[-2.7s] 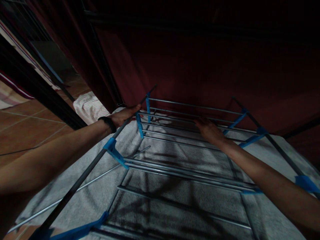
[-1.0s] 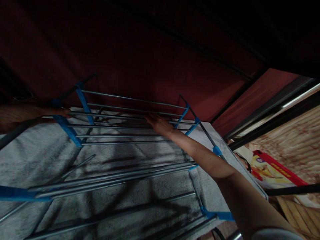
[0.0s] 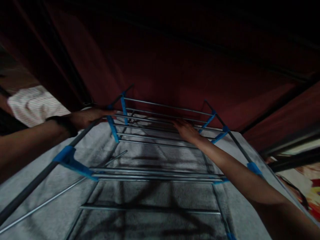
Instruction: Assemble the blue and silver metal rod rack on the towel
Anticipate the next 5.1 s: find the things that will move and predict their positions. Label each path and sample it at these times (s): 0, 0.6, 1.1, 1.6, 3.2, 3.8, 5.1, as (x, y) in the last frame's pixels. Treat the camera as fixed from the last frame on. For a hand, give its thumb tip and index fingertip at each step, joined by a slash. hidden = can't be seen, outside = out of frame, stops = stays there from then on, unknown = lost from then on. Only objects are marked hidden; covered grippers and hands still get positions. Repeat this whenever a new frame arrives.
blue and silver metal rod rack: (161, 165) (161, 166) (161, 166) (161, 168) (158, 179) (158, 182) (157, 182)
left hand: (118, 112)/(118, 111) (114, 107)/(117, 109) (113, 106)/(118, 111) (104, 99)/(115, 111) unknown
right hand: (173, 127)/(169, 122) (174, 127)/(169, 122) (174, 127)/(169, 122) (173, 128)/(169, 120) (149, 174)/(149, 175) (149, 176)/(148, 177) (147, 175)/(145, 174)

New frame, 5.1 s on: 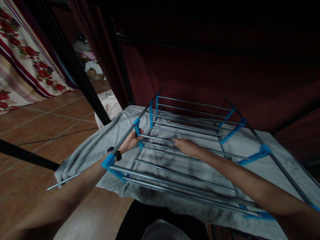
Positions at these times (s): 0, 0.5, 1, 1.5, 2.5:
right hand: (175, 145)/(173, 145) (177, 146)/(175, 147) (176, 145)/(174, 144) (201, 127)/(197, 122) (182, 115)/(180, 113)

